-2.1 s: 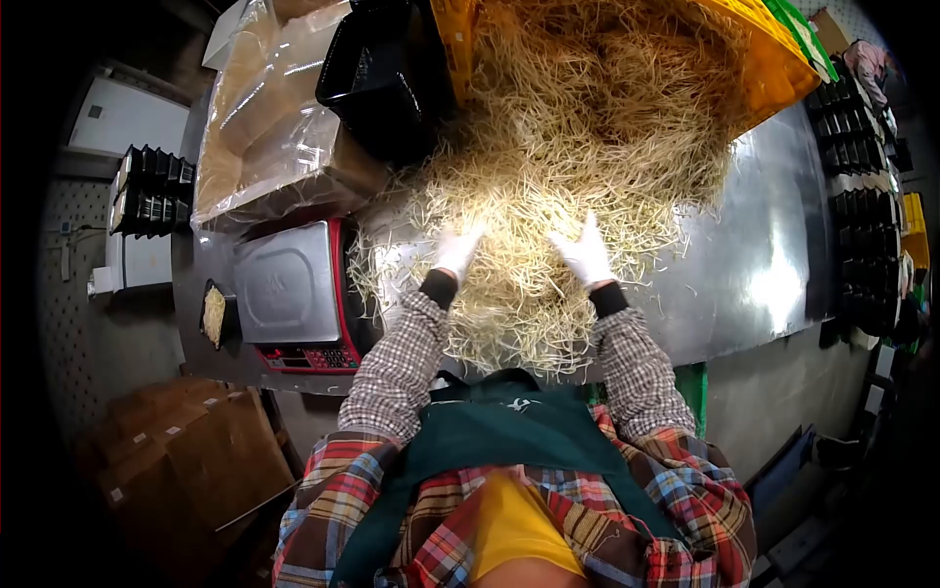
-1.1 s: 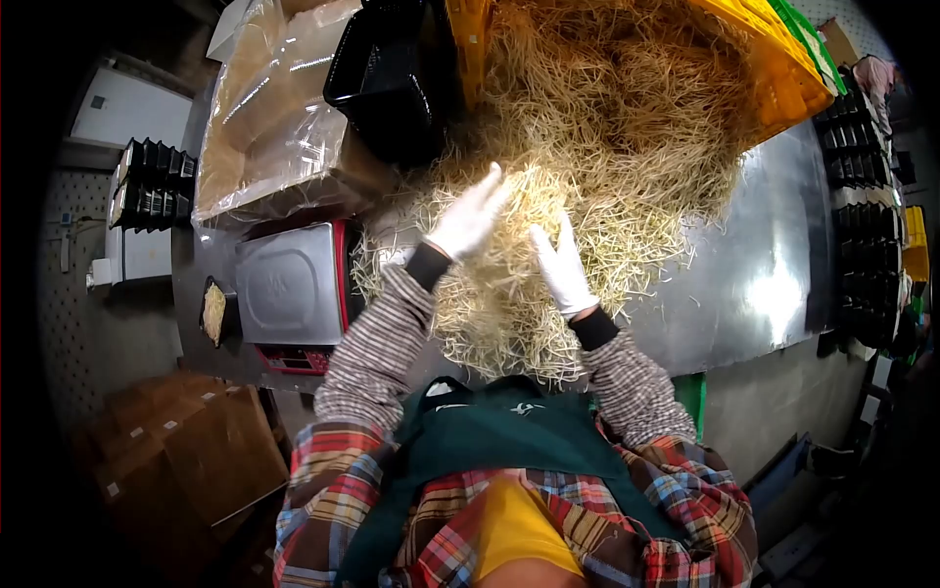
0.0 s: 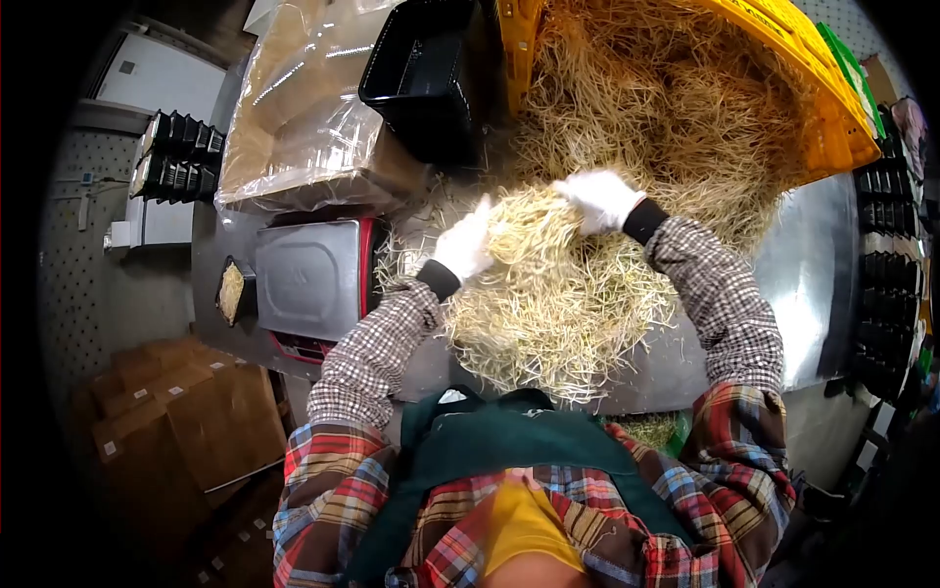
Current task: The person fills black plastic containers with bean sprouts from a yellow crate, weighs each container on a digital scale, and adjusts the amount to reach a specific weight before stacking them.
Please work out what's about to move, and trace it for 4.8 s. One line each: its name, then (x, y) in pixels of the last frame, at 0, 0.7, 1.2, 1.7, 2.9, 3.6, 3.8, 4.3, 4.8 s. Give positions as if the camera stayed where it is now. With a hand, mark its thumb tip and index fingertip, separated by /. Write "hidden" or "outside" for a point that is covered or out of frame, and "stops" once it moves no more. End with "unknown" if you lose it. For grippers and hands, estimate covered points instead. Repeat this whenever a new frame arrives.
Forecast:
black plastic container: (419, 56) (419, 56) (419, 56) (419, 56) (419, 56) (419, 56) (419, 56) (431, 52) (361, 24)
bunch of bean sprouts: (533, 225) (529, 239) (525, 238) (526, 226) (588, 280) (526, 275) (526, 275) (526, 275) hidden
left hand: (485, 257)/(478, 197) (524, 242)/(516, 237) (525, 246)/(513, 229) (521, 242)/(522, 240) (541, 251)/(548, 240) (524, 315)/(510, 274) (522, 317)/(518, 298) (413, 18)/outside (250, 9)/(253, 14)
right hand: (580, 222)/(561, 182) (537, 248)/(583, 195) (536, 253)/(570, 190) (529, 261)/(566, 191) (641, 293)/(634, 254) (551, 234)/(589, 169) (527, 275)/(557, 192) (546, 248)/(572, 179) (573, 231)/(606, 184)

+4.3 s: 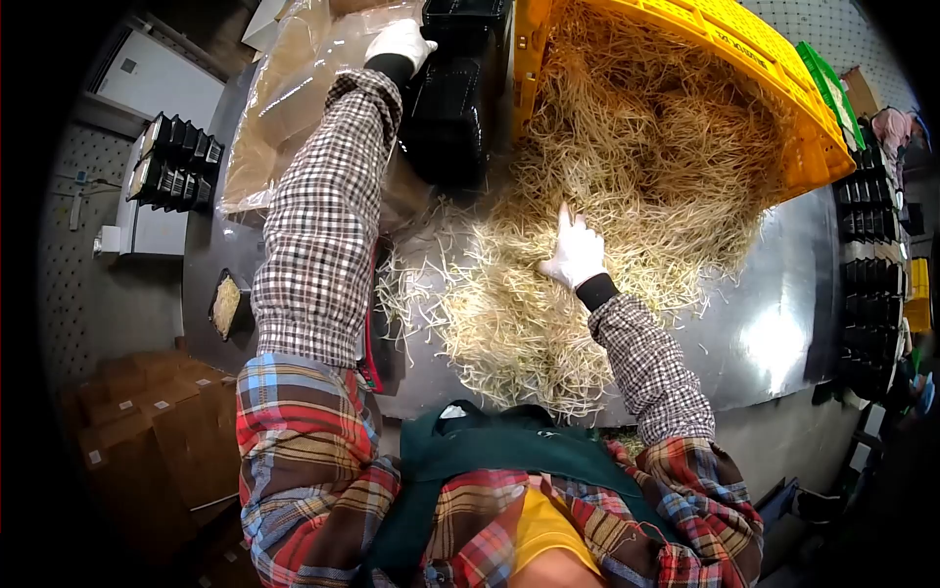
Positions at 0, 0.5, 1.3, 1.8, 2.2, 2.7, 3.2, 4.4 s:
black plastic container: (441, 76) (397, 48) (360, 328) (361, 278) (287, 310) (285, 314) (296, 308) (266, 330)
handful of bean sprouts: (570, 220) (581, 220) (585, 221) (343, 289) (278, 312) (276, 320) (293, 310) (264, 332)
left hand: (427, 43)/(411, 23) (296, 12)/(296, 18) (304, 347)/(314, 330) (314, 268)/(316, 239) (269, 336)/(248, 287) (280, 337)/(269, 285) (294, 304)/(274, 270) (247, 295)/(246, 261)
right hand: (545, 267)/(570, 202) (571, 251)/(601, 207) (583, 237)/(583, 230) (377, 309)/(365, 277) (279, 311)/(263, 291) (287, 326)/(252, 303) (320, 312)/(291, 270) (257, 303)/(253, 283)

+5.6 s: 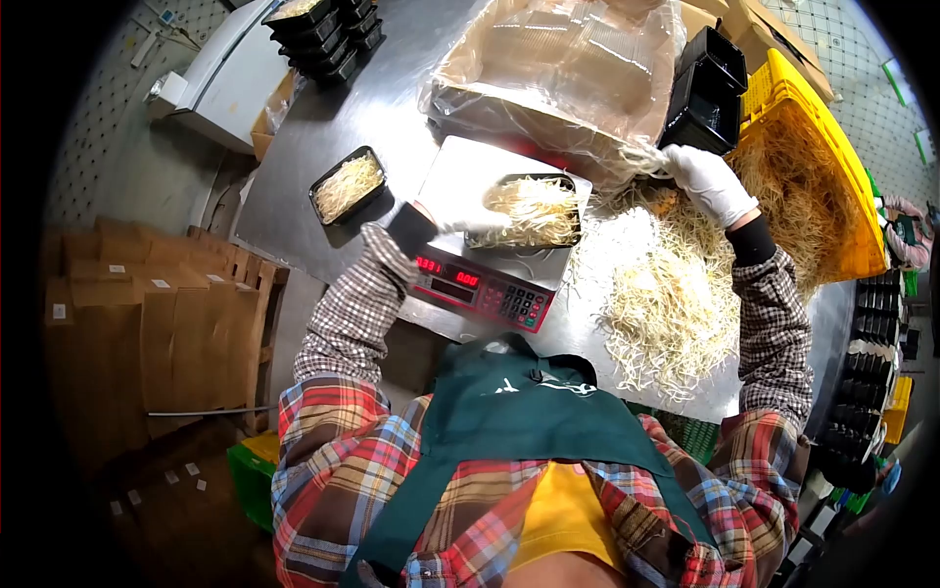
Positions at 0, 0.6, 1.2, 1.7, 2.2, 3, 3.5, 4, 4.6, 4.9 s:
handful of bean sprouts: (529, 212) (516, 216) (512, 224) (533, 223) (539, 223) (527, 220) (527, 220) (527, 223) (518, 224) (518, 221)
small pinch of bean sprouts: hidden hidden hidden hidden hidden (680, 204) (644, 172) hidden hidden hidden
left hand: (506, 216)/(517, 171) (532, 241)/(524, 180) (491, 207)/(491, 140) (550, 238)/(551, 192) (553, 239)/(545, 195) (444, 218)/(440, 171) (480, 226)/(458, 192) (535, 242)/(535, 190) (479, 247)/(481, 168) (463, 252)/(452, 190)
right hand: (666, 165)/(664, 161) (529, 219)/(531, 200) (574, 229)/(567, 177) (579, 207)/(579, 209) (594, 206)/(593, 214) (707, 205)/(704, 202) (678, 186)/(680, 176) (532, 231)/(542, 201) (556, 251)/(541, 185) (568, 275)/(567, 257)

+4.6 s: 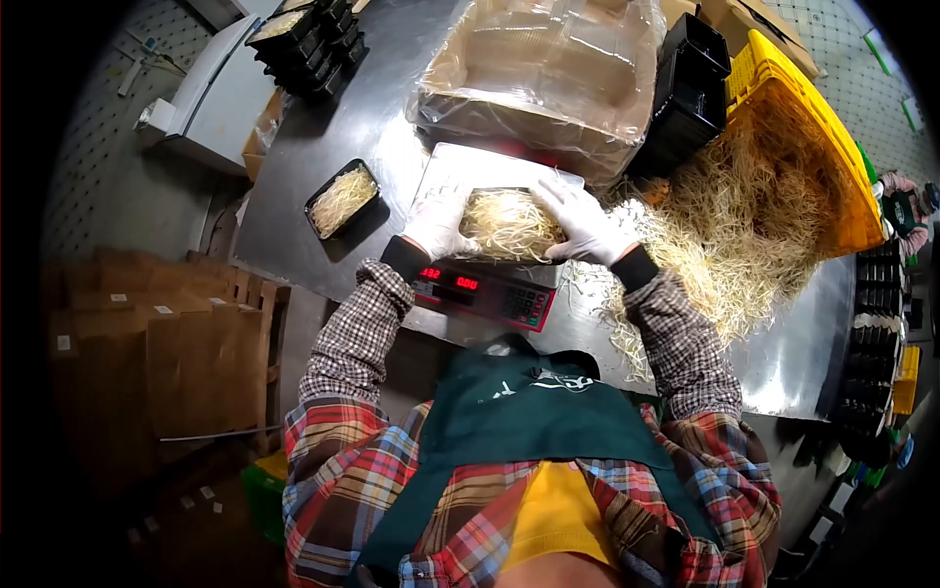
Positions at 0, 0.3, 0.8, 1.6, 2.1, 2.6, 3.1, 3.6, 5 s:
black plastic container: (514, 225) (511, 223) (511, 223) (511, 223) (511, 223) (511, 223) (516, 217) (512, 223) (340, 194)
clear plastic lid: hidden hidden hidden hidden (577, 108) (510, 256) (515, 214) (511, 220) (341, 191)
handful of bean sprouts: (513, 225) (513, 222) (513, 222) (513, 222) (513, 222) (513, 222) (515, 217) (512, 223) (342, 190)
left hand: (476, 251)/(472, 172) (460, 257)/(445, 196) (444, 232)/(434, 200) (515, 205)/(506, 166) (343, 237)/(344, 224) (492, 239)/(494, 195) (469, 177)/(466, 169) (465, 191)/(466, 198) (338, 173)/(316, 164)
right hand: (552, 249)/(533, 184) (567, 272)/(564, 254) (610, 255)/(608, 245) (601, 108)/(597, 97) (584, 97)/(587, 99) (556, 218)/(541, 199) (555, 182)/(555, 181) (555, 196)/(557, 191) (486, 229)/(493, 205)

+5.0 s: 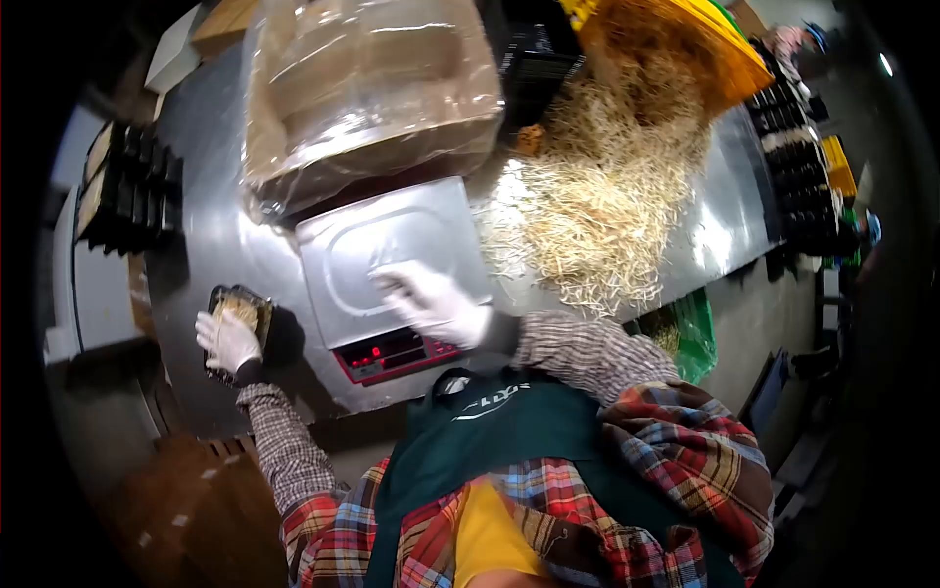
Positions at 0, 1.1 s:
black plastic container: (239, 326) (332, 291)
clear plastic lid: (238, 323) (326, 290)
handful of bean sprouts: (238, 322) (326, 290)
left hand: (225, 310)/(200, 313) (565, 243)/(569, 211)
right hand: (394, 300)/(386, 271) (618, 232)/(611, 191)

